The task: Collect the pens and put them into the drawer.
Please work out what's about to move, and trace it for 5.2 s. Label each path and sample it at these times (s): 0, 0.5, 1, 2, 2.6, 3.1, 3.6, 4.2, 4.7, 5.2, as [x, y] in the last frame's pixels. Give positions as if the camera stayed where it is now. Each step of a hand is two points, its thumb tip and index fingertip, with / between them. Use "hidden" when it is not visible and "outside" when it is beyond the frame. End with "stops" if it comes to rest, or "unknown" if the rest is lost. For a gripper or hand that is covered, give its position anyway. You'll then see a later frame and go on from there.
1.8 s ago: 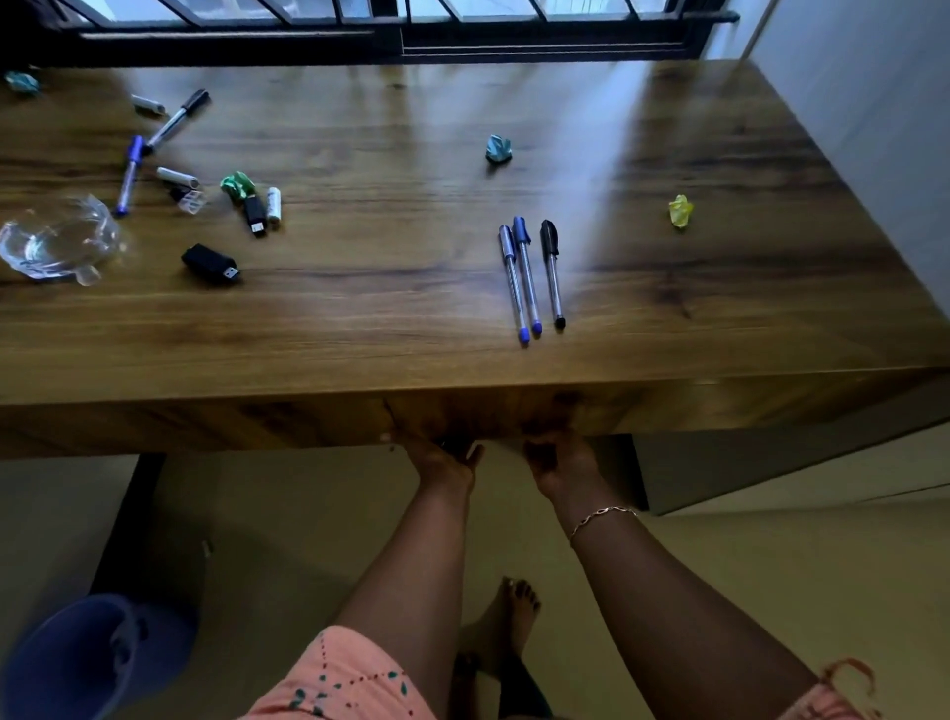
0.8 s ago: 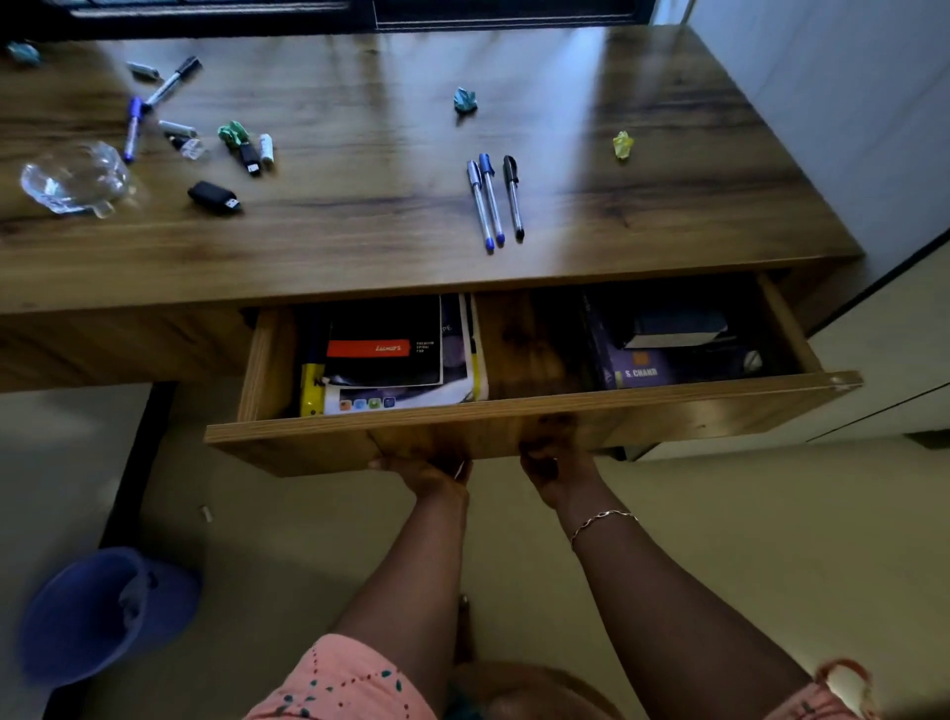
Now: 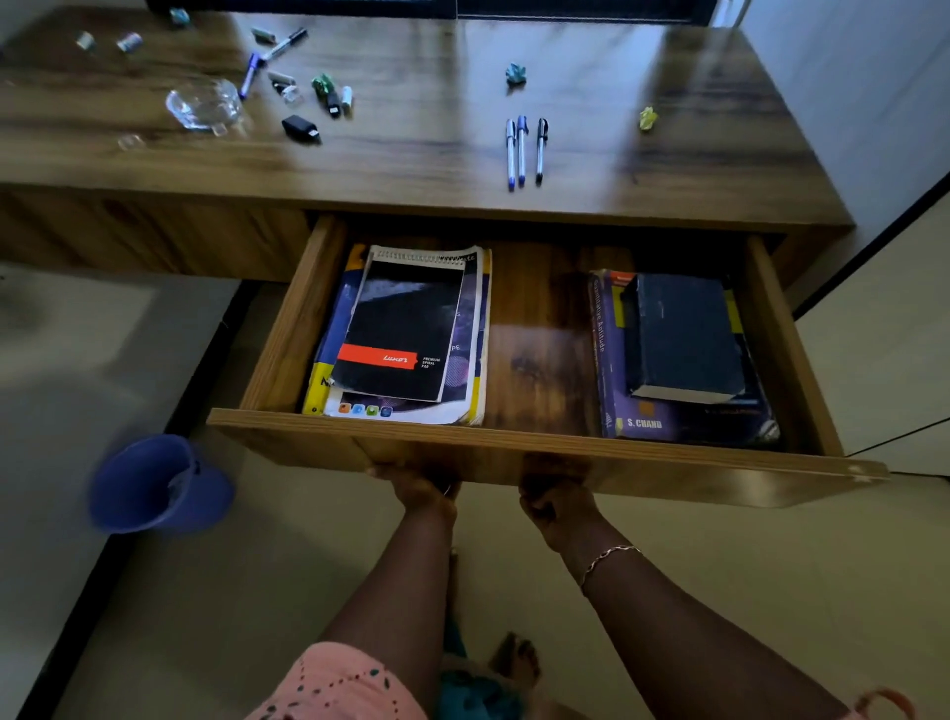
bunch of three pens: [524, 150] [524, 150] [524, 150] [524, 150] [523, 162] [531, 211] [525, 369] [521, 386] stops
left hand: [372, 460]/[414, 443] [286, 375]/[245, 396] [407, 206]/[365, 188] [490, 151]/[482, 149] [511, 168]/[516, 164] [520, 225]/[524, 228] [509, 367]/[511, 370] [516, 333]/[523, 329] [522, 340]/[533, 333] [525, 345]/[537, 333]
right hand: [538, 505]/[534, 477] [431, 476]/[416, 469] [521, 277]/[507, 264] [538, 150]/[547, 155] [527, 176]/[527, 177] [527, 237]/[526, 230] [521, 394]/[526, 384] [535, 356]/[547, 336] [533, 379]/[540, 336] [535, 376]/[545, 337]

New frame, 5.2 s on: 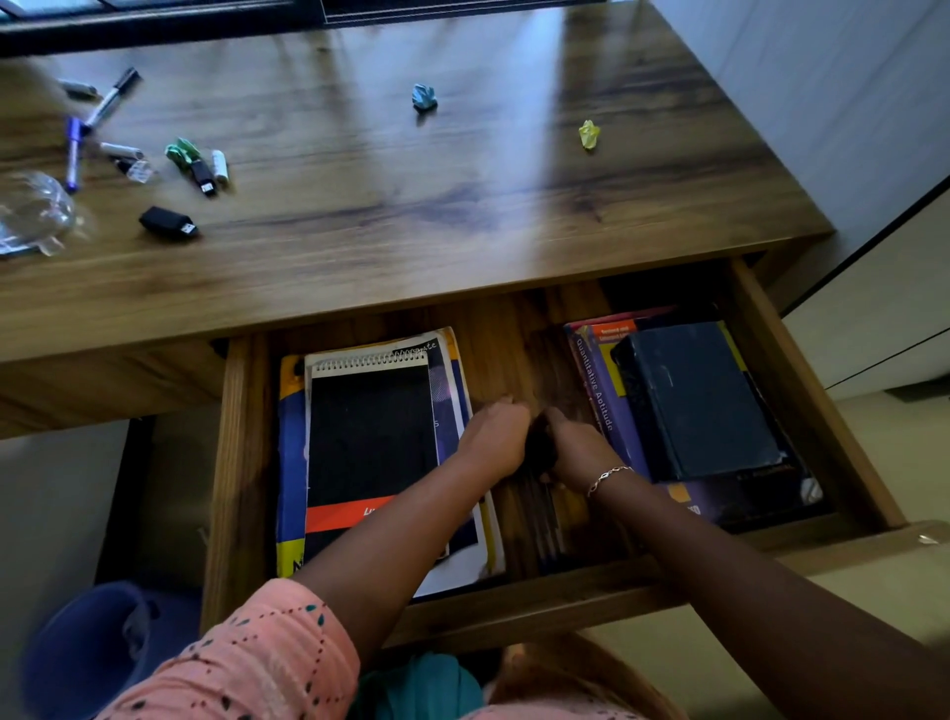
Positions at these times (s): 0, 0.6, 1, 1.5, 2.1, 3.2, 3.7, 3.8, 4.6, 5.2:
wooden desk drawer: [582, 607] [582, 607] [582, 607] [582, 607] [585, 584] [523, 372] [531, 327] [525, 327] [525, 327] hidden
left hand: [521, 435]/[528, 413] [510, 429]/[521, 415] [507, 411]/[520, 392] [518, 459]/[513, 428] [563, 564]/[530, 486] [505, 343]/[463, 257] [471, 329]/[465, 269] [469, 334]/[465, 274] [384, 264]/[367, 214] [187, 162]/[158, 124]
right hand: [542, 470]/[538, 415] [527, 494]/[548, 448] [541, 446]/[553, 417] [535, 479]/[526, 437] [551, 564]/[547, 521] [479, 367]/[486, 273] [475, 307]/[473, 268] [474, 299]/[475, 267] [390, 248]/[395, 200] [197, 161]/[206, 115]

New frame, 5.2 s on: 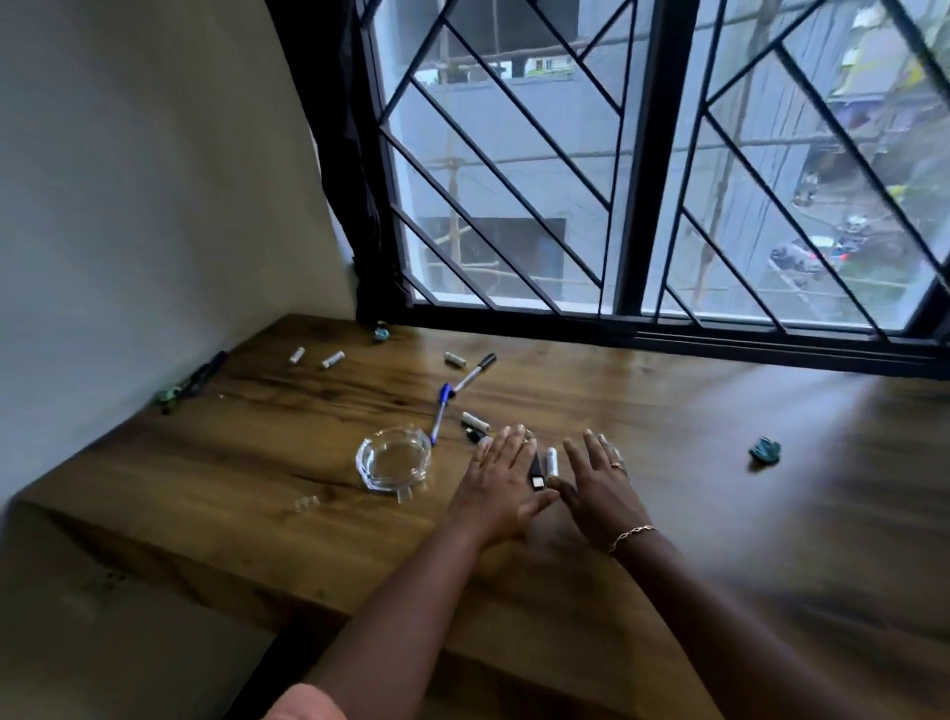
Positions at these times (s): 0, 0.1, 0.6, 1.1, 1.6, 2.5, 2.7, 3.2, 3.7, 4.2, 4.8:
blue-capped pen: [439, 414] [439, 414] [439, 414] [439, 414] [435, 402] [364, 364] [356, 363] [337, 360] [343, 372] [342, 374] [360, 362]
black-capped pen: [473, 374] [473, 374] [473, 374] [471, 375] [488, 379] [376, 365] [364, 366] hidden hidden hidden hidden
blue-capped pen: [208, 373] [208, 373] [208, 373] [208, 373] [208, 373] [208, 373] [208, 373] [208, 373] [233, 364] [249, 360] [350, 363]
black-capped pen: [186, 389] [186, 389] [186, 389] [186, 389] [186, 389] [186, 389] [186, 389] [186, 389] [199, 391] [229, 370] [301, 369]
left hand: [563, 489]/[530, 430] [545, 467]/[512, 416] [447, 400]/[427, 381] [452, 394]/[434, 389] [444, 389]/[433, 393] [345, 356]/[350, 360] [278, 355]/[282, 359] [211, 376]/[215, 378] [220, 367]/[218, 362] [247, 372]/[242, 373] [328, 359]/[333, 359]
right hand: [551, 469]/[566, 429] [531, 449]/[544, 414] [466, 385]/[475, 369] [474, 357]/[491, 361] [489, 370]/[487, 371] [351, 359]/[354, 361] [339, 364]/[343, 364] [326, 360]/[319, 361] [331, 368]/[323, 371] [327, 370]/[321, 370] [348, 348]/[342, 349]

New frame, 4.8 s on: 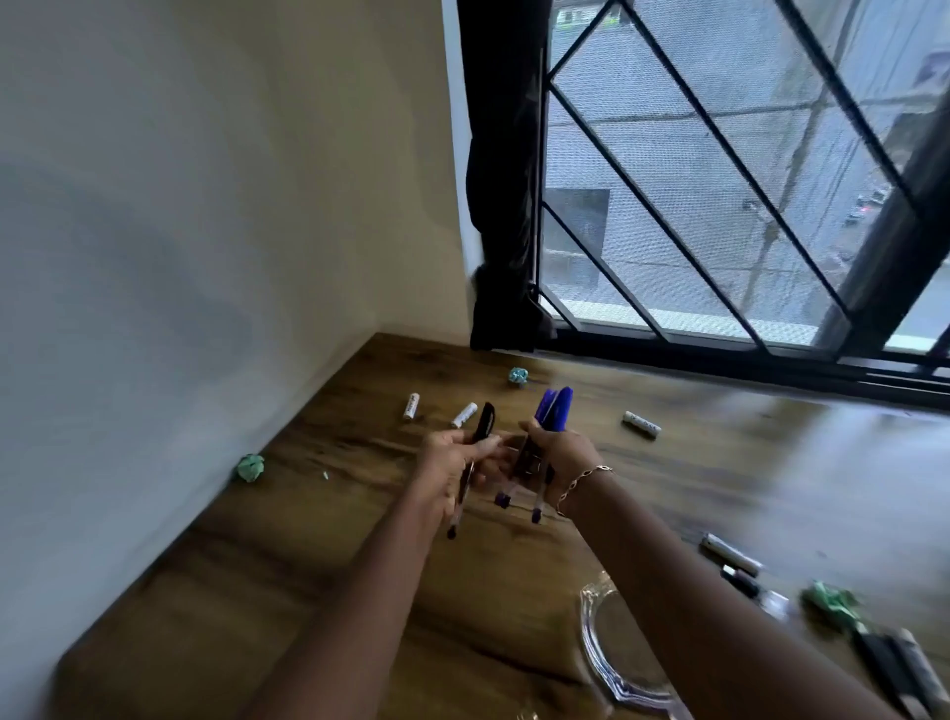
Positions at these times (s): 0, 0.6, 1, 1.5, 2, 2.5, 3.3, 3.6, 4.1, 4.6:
blue-capped pen: [549, 453] [803, 502] outside outside outside outside outside outside stops
black-capped pen: hidden [782, 501] outside outside outside outside hidden hidden outside outside
blue-capped pen: [525, 448] [773, 503] outside outside outside outside outside outside stops
black-capped pen: [469, 469] [774, 505] outside outside outside outside hidden hidden outside outside
left hand: [498, 445]/[499, 441] [783, 476]/[779, 462] outside outside outside outside outside outside unknown
right hand: [521, 425]/[512, 426] [747, 499]/[745, 495] outside outside outside outside outside outside outside outside

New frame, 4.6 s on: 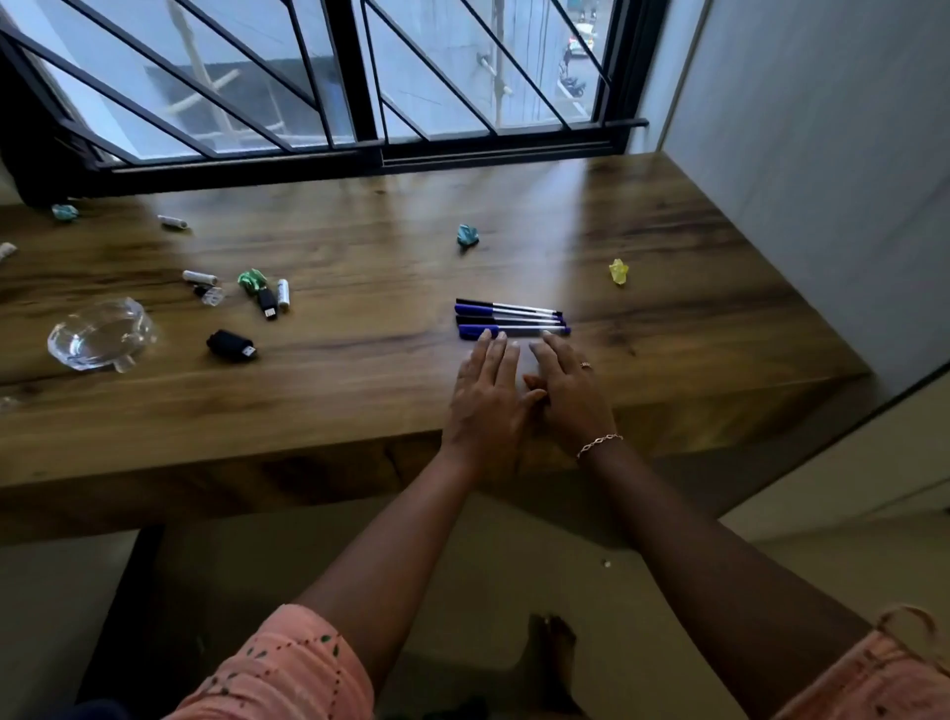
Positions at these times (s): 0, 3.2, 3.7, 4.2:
wooden desk drawer: [552, 442] outside outside outside
left hand: [537, 381]/[511, 343] outside/[524, 702] outside [642, 649]/[665, 689]
right hand: [528, 378]/[534, 355] outside/[631, 688] outside [649, 647]/[624, 616]

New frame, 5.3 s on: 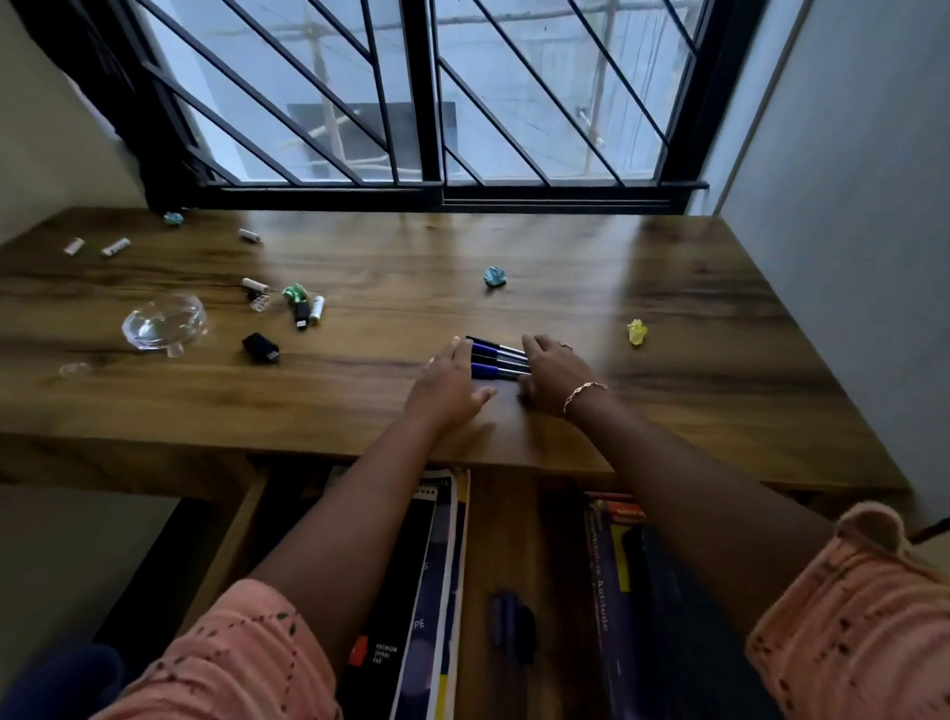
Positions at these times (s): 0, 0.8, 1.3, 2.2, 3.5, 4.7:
blue-capped pen: [502, 347] [500, 353] [510, 339] [542, 445] hidden hidden
black-capped pen: [502, 356] [500, 361] [505, 346] [530, 444] hidden hidden
blue-capped pen: [500, 374] [497, 374] [501, 395] [510, 444] hidden hidden
black-capped pen: [502, 364] [498, 368] [499, 353] [520, 444] hidden hidden
left hand: [496, 386]/[468, 336] [509, 399]/[471, 336] [500, 346]/[460, 312] [542, 423]/[550, 417] [524, 528]/[514, 522] [465, 553]/[480, 490]
right hand: [521, 377]/[524, 341] [511, 372]/[519, 354] [517, 375]/[510, 369] [509, 481]/[494, 467] [523, 544]/[508, 545] [541, 595]/[536, 537]

